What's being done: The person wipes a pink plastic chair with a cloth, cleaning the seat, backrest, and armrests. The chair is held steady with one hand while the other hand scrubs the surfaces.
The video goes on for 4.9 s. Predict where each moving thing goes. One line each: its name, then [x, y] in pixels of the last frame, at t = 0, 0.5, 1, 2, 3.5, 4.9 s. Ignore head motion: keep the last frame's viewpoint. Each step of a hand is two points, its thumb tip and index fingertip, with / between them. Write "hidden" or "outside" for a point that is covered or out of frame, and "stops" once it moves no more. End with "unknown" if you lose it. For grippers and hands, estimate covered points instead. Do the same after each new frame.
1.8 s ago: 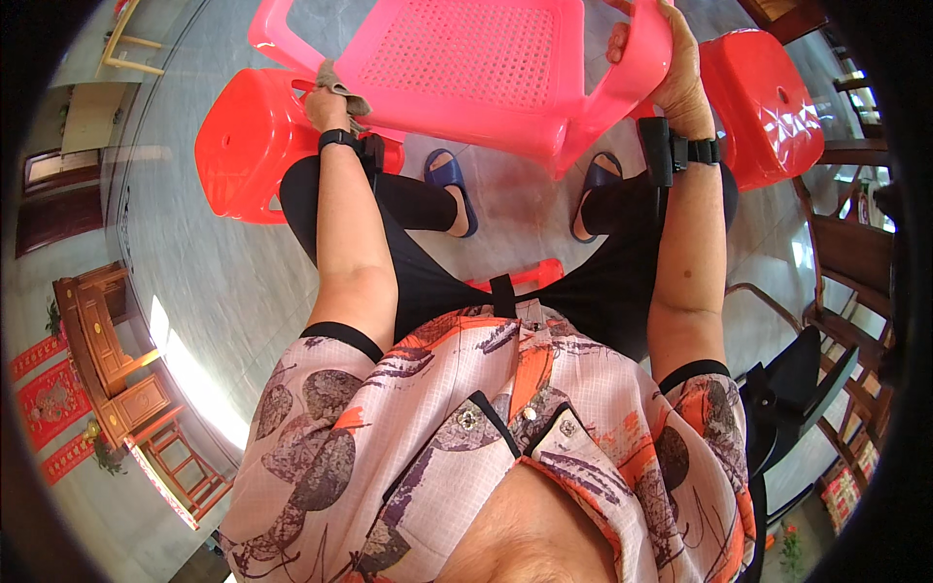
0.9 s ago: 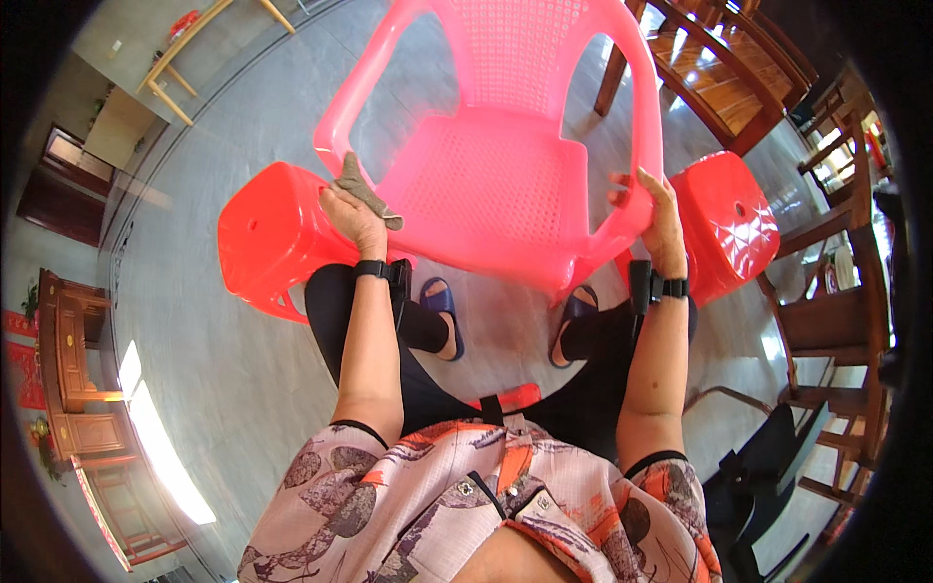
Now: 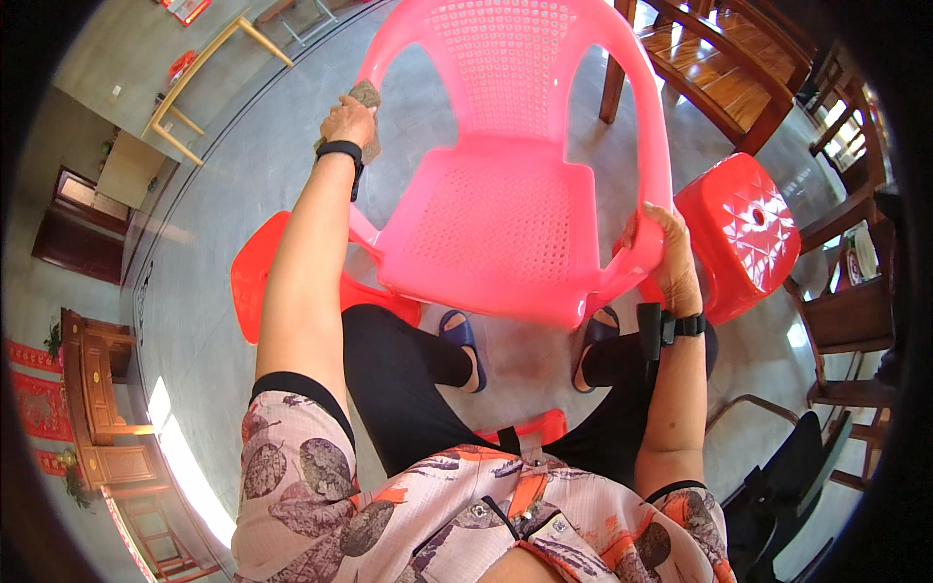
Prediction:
pink plastic armchair: [503, 175] [503, 188] [497, 206] [500, 208] [522, 189] [514, 206]
brown cleaning cloth: [362, 117] [355, 137] [332, 198] [402, 226] [520, 167] [510, 283]
left hand: [374, 109]/[339, 100] [359, 132]/[335, 114] [342, 226]/[317, 191] [418, 233]/[416, 212] [555, 183]/[544, 153] [518, 321]/[531, 290]
right hand: [648, 203]/[639, 214] [649, 198]/[640, 204] [643, 188]/[632, 196] [638, 193]/[626, 211] [631, 198]/[621, 212] [629, 188]/[619, 185]

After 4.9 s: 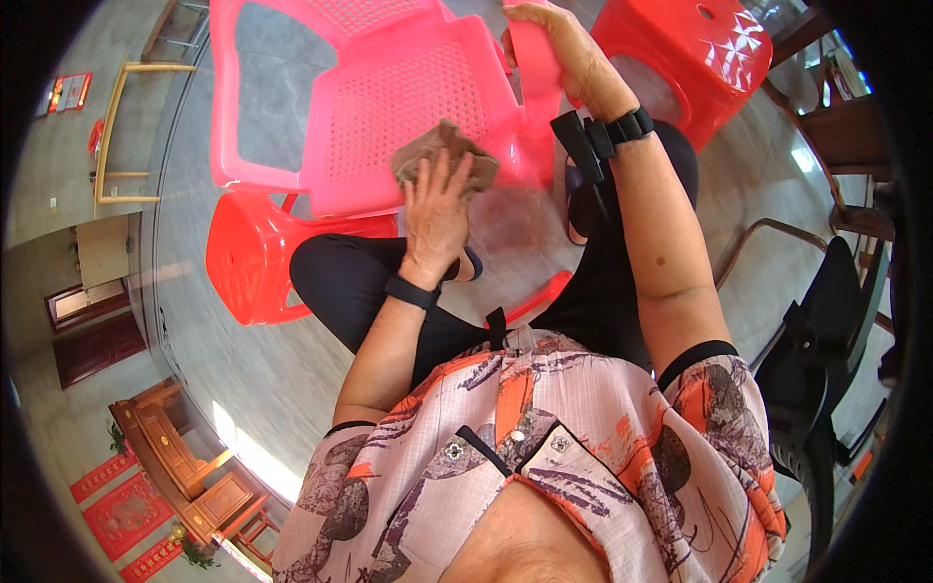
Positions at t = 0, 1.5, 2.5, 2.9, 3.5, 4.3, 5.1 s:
pink plastic armchair: [394, 80] [399, 111] [392, 115] [402, 109] [398, 110] [404, 100] [402, 102]
brown cleaning cloth: [443, 157] [319, 182] [455, 151] [323, 181] [448, 142] [380, 166] [401, 153]
left hand: [468, 193]/[468, 156] [323, 168]/[304, 162] [450, 189]/[460, 145] [347, 216]/[319, 161] [468, 191]/[470, 135] [402, 193]/[405, 157] [421, 170]/[414, 150]

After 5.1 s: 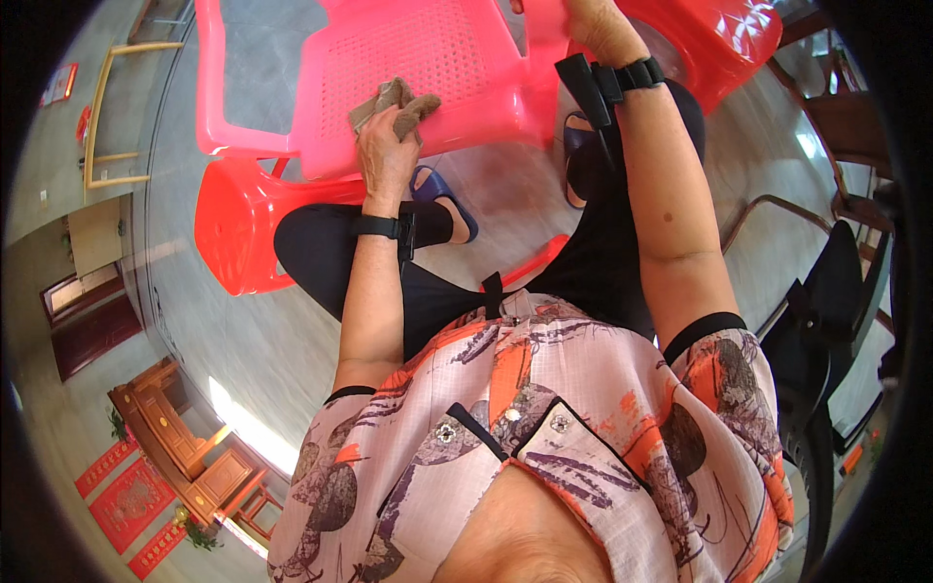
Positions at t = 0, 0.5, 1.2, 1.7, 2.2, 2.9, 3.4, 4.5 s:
pink plastic armchair: [394, 55] [398, 54] [392, 52] [387, 49] [384, 43] [409, 31] [393, 33] [392, 23]
brown cleaning cloth: [392, 111] [457, 94] [463, 89] [368, 107] [419, 70] [320, 70] [457, 46] [465, 64]
left hand: [414, 128]/[406, 107] [486, 95]/[461, 85] [489, 109]/[478, 90] [405, 120]/[380, 99] [463, 84]/[444, 55] [354, 67]/[331, 54] [477, 71]/[474, 36] [483, 111]/[494, 68]

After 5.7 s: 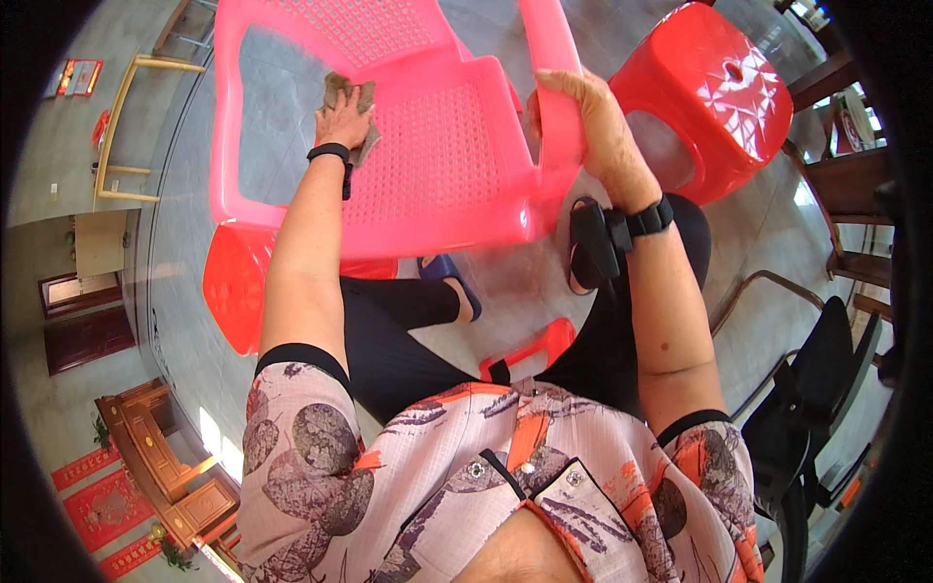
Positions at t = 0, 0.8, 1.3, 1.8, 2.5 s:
pink plastic armchair: [415, 124] [407, 155] [411, 135] [409, 127] [227, 513]
brown cleaning cloth: [350, 111] [414, 227] [496, 174] [476, 87] hidden
left hand: [372, 108]/[354, 88] [460, 247]/[424, 212] [516, 182]/[516, 144] [504, 86]/[493, 60] [460, 202]/[456, 175]
right hand: [541, 68]/[536, 89] [540, 53]/[533, 65] [533, 63]/[526, 67] [535, 64]/[532, 74] outside

